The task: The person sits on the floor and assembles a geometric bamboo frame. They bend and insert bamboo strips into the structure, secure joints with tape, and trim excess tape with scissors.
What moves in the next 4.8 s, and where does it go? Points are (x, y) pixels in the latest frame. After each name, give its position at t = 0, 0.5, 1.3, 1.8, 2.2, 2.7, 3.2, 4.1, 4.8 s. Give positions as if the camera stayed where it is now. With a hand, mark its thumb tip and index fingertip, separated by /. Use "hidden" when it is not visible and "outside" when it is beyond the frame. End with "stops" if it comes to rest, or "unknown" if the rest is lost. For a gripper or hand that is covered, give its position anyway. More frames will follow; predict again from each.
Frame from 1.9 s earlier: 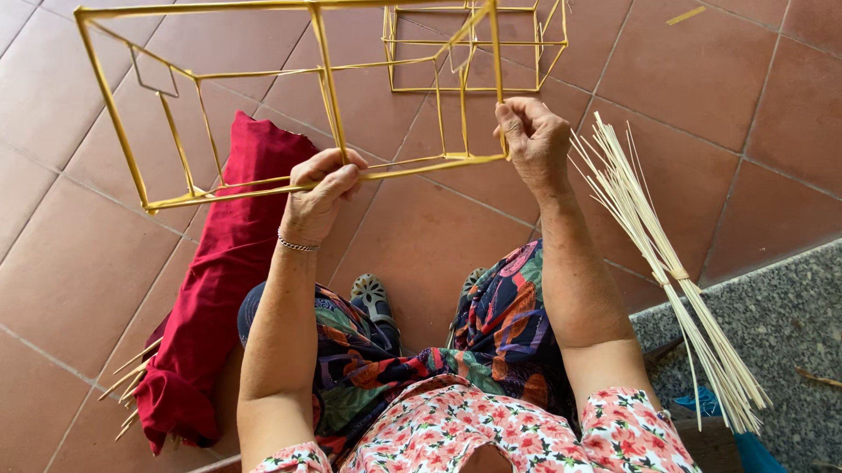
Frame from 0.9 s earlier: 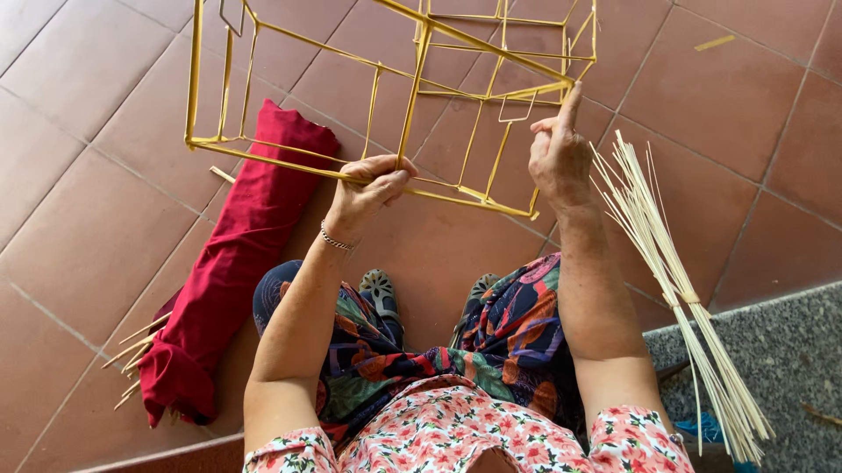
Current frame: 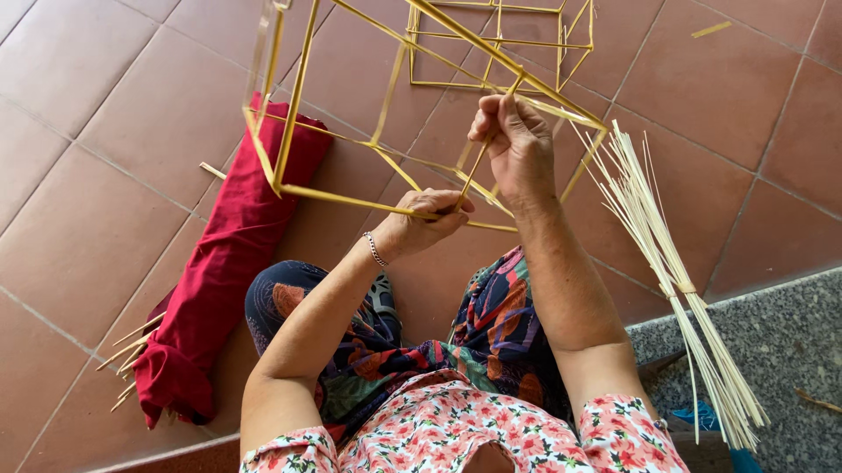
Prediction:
yellow bamboo box frame: (414, 112) (393, 110) (410, 144) (467, 93) (491, 115) (445, 143) (399, 157) (408, 161) (441, 146)
left hand: (462, 217)/(465, 210) (474, 216)/(473, 213) (356, 101)/(348, 85) (352, 125)/(346, 99) (385, 140)/(382, 128) (367, 103)/(377, 131) (433, 157)/(433, 151) (426, 174)/(425, 179) (392, 173)/(395, 158)
right hand: (511, 97)/(485, 103) (528, 92)/(509, 108) (514, 106)/(507, 111) (586, 100)/(575, 118) (620, 83)/(602, 97) (551, 92)/(577, 65) (443, 143)/(439, 127) (478, 127)/(477, 136) (505, 110)/(502, 120)

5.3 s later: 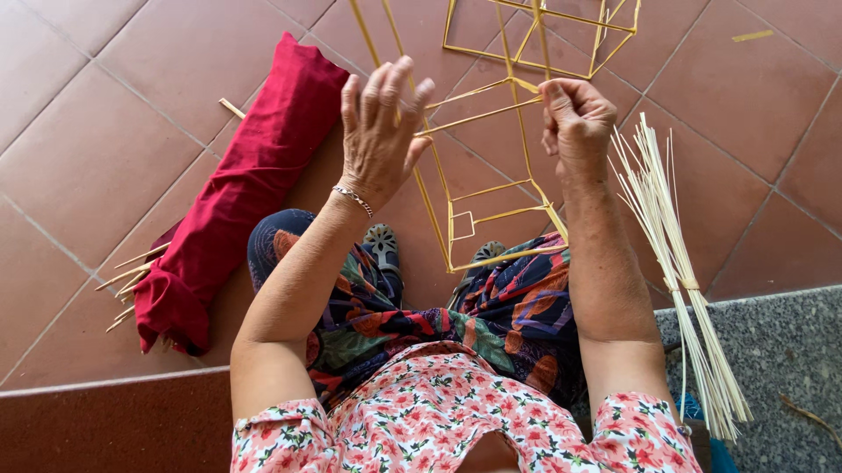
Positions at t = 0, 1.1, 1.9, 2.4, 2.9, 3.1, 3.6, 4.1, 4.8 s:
yellow bamboo box frame: (480, 118) (490, 90) (468, 103) (439, 124) (412, 100) (418, 91) (440, 82) (476, 68) (515, 120)
left hand: (425, 138)/(415, 88) (419, 107)/(418, 96) (408, 123)/(414, 122) (321, 73)/(334, 64) (315, 75)/(341, 88) (349, 82)/(378, 87) (420, 121)/(428, 143) (413, 138)/(414, 136) (390, 152)/(390, 143)
right hand: (554, 80)/(547, 92) (578, 73)/(567, 90) (551, 86)/(543, 100) (535, 110)/(533, 117) (517, 115)/(526, 99) (513, 124)/(508, 120) (524, 106)/(524, 95) (519, 94)/(519, 100) (521, 150)/(524, 144)

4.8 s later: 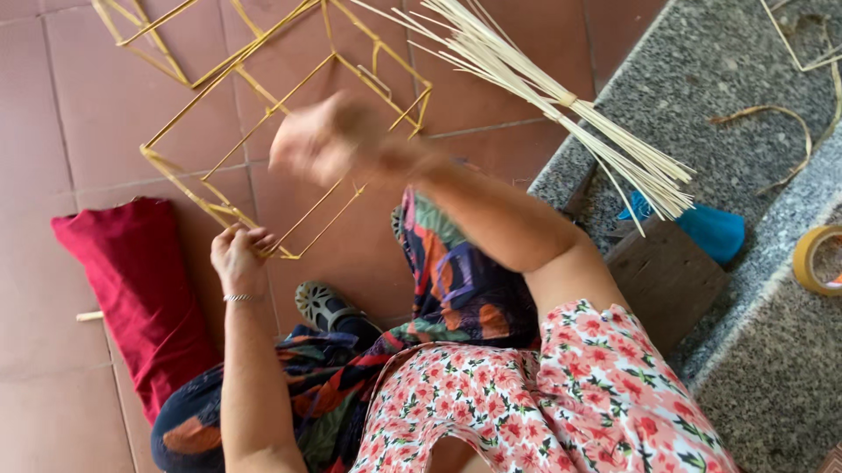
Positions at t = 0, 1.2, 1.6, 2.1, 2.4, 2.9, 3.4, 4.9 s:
yellow bamboo box frame: (289, 125) (290, 158) (290, 158) (290, 158) (290, 158) (290, 158) (290, 158) (297, 175)
thick bundle of bamboo strips: (563, 96) (619, 62) (572, 88) (485, 126) (476, 127) (519, 111) (629, 103) (550, 181)
single thin bamboo strip: hidden hidden hidden (332, 80) (334, 91) (306, 106) (260, 153) (248, 300)
left hand: (247, 233)/(241, 225) (266, 226)/(243, 210) (353, 154)/(354, 144) (340, 90)/(345, 77) (334, 92)/(344, 89) (275, 99)/(281, 99) (166, 188)/(166, 187) (225, 361)/(224, 365)
right hand: (304, 161)/(304, 152) (613, 57)/(612, 66) (569, 88)/(562, 95) (499, 127)/(500, 140) (493, 126)/(495, 140) (525, 119)/(525, 120) (631, 120)/(637, 114) (317, 124)/(322, 131)

